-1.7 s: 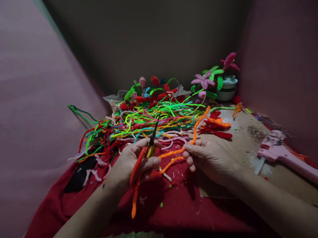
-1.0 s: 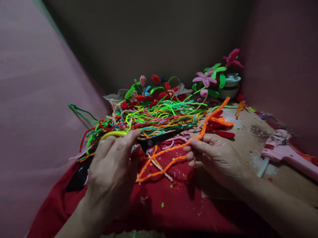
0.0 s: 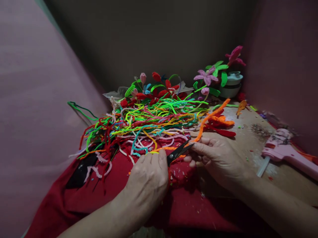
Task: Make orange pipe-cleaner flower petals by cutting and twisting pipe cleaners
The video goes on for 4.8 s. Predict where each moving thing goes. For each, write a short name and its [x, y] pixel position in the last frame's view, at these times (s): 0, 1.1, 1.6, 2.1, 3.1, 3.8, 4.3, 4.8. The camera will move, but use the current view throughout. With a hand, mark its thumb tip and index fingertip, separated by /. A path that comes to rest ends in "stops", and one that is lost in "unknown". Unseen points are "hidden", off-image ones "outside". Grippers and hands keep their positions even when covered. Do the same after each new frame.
scissors with red and yellow handles: [170, 158] [167, 143] [155, 137] [149, 137] [137, 137] [172, 145] [174, 148] [174, 148]
orange pipe cleaner: [193, 142] [192, 145] [194, 137] [195, 135] [202, 161] [204, 161] [209, 168] [211, 172]
left hand: [157, 165]/[163, 159] [170, 154]/[173, 137] [169, 145]/[165, 135] [163, 143]/[158, 135] [148, 146]/[148, 134] [165, 152]/[174, 138] stops
right hand: [189, 145]/[184, 146] [188, 148]/[188, 150] [192, 139]/[192, 140] [198, 132]/[197, 135] [204, 130]/[197, 128] [196, 144]/[194, 136] [194, 151]/[193, 143] [192, 152]/[190, 143]

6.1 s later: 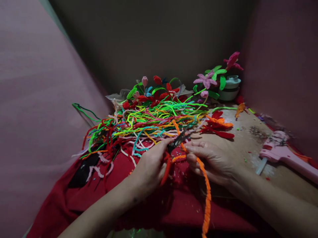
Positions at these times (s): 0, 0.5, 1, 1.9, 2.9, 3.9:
scissors with red and yellow handles: [170, 147] [165, 134] [171, 142] [175, 149] [175, 150] [139, 144]
orange pipe cleaner: [204, 172] [203, 175] [213, 166] [231, 156] [230, 156] [226, 166]
left hand: [171, 158]/[175, 141] [183, 140]/[174, 128] [166, 149]/[175, 135] [169, 155]/[177, 142] [168, 156]/[176, 143] [167, 151]/[172, 138]
right hand: [186, 150]/[188, 152] [181, 153]/[183, 157] [191, 141]/[193, 146] [196, 149]/[198, 156] [195, 150]/[198, 156] [200, 127]/[200, 129]

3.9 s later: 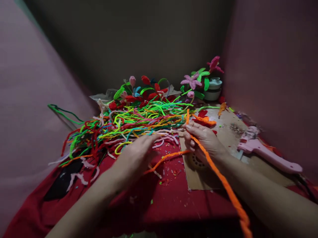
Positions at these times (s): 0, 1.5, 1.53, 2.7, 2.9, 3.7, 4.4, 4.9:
orange pipe cleaner: [209, 161] [183, 125] [183, 126] [172, 163] [174, 148] [134, 126] [135, 134] [153, 121]
left hand: [155, 151]/[160, 138] [143, 116]/[149, 110] [142, 115]/[148, 110] [165, 134]/[167, 127] [168, 135]/[169, 130] [119, 109]/[125, 117] [119, 107]/[133, 118] [167, 126]/[163, 133]
right hand: [186, 126]/[186, 128] [219, 101]/[221, 100] [220, 99]/[220, 99] [176, 159]/[176, 162] [173, 159]/[174, 162] [164, 149]/[164, 148] [147, 152]/[149, 154] [164, 139]/[168, 144]

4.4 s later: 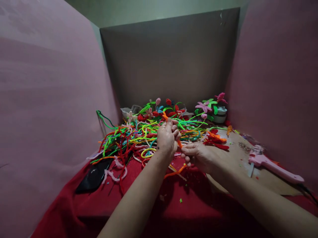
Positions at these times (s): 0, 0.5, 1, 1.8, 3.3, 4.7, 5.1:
orange pipe cleaner: [175, 134] [185, 128] [189, 135] [191, 136] [192, 139] [198, 149] [197, 150]
left hand: [170, 114]/[176, 123] [197, 131]/[193, 138] [196, 138]/[194, 139] [196, 139]/[195, 141] [200, 143]/[200, 145] [194, 143]/[191, 147] [196, 143]/[194, 148]
right hand: [181, 150]/[183, 152] [194, 142]/[195, 147] [197, 142]/[193, 148] [197, 144]/[197, 149] [201, 145]/[203, 152] [197, 146]/[198, 156] [197, 149]/[198, 155]

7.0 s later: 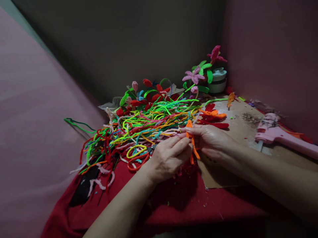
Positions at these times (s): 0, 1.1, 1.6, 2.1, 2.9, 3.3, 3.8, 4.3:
orange pipe cleaner: [191, 138] [184, 140] [185, 143] [187, 148] [185, 138] [188, 137] [186, 137] [185, 140]
left hand: [188, 152]/[195, 149] [180, 145]/[178, 151] [184, 150]/[183, 153] [186, 144]/[182, 136] [186, 141]/[182, 143] [187, 145]/[184, 142] [184, 138]/[183, 141] [184, 137]/[182, 142]
right hand: [185, 132]/[186, 131] [179, 139]/[179, 143] [181, 143]/[181, 149] [180, 139]/[182, 142] [180, 137]/[181, 139] [185, 131]/[187, 132] [182, 133]/[183, 135] [181, 141]/[179, 138]

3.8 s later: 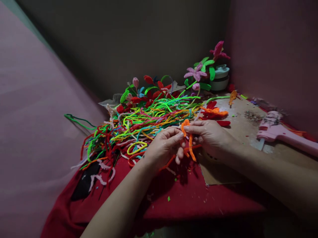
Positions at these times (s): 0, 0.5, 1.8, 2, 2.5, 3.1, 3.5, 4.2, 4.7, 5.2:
orange pipe cleaner: [187, 134] [186, 136] [181, 128] [182, 128] [181, 126] [186, 141] [186, 139] [185, 133] [182, 126] [176, 136]
left hand: [185, 134]/[184, 138] [185, 133]/[183, 139] [182, 135]/[178, 133] [181, 134]/[180, 131] [182, 135]/[182, 134] [182, 140]/[178, 140] [176, 135]/[175, 134] [185, 140]/[183, 143] [183, 134]/[176, 133] [178, 132]/[178, 134]
right hand: [183, 129]/[184, 131] [182, 137]/[180, 135] [184, 134]/[183, 137] [182, 134]/[183, 139] [182, 132]/[182, 134] [181, 127]/[185, 133] [182, 127]/[185, 133] [185, 124]/[185, 133] [180, 132]/[179, 136] [176, 140]/[183, 150]

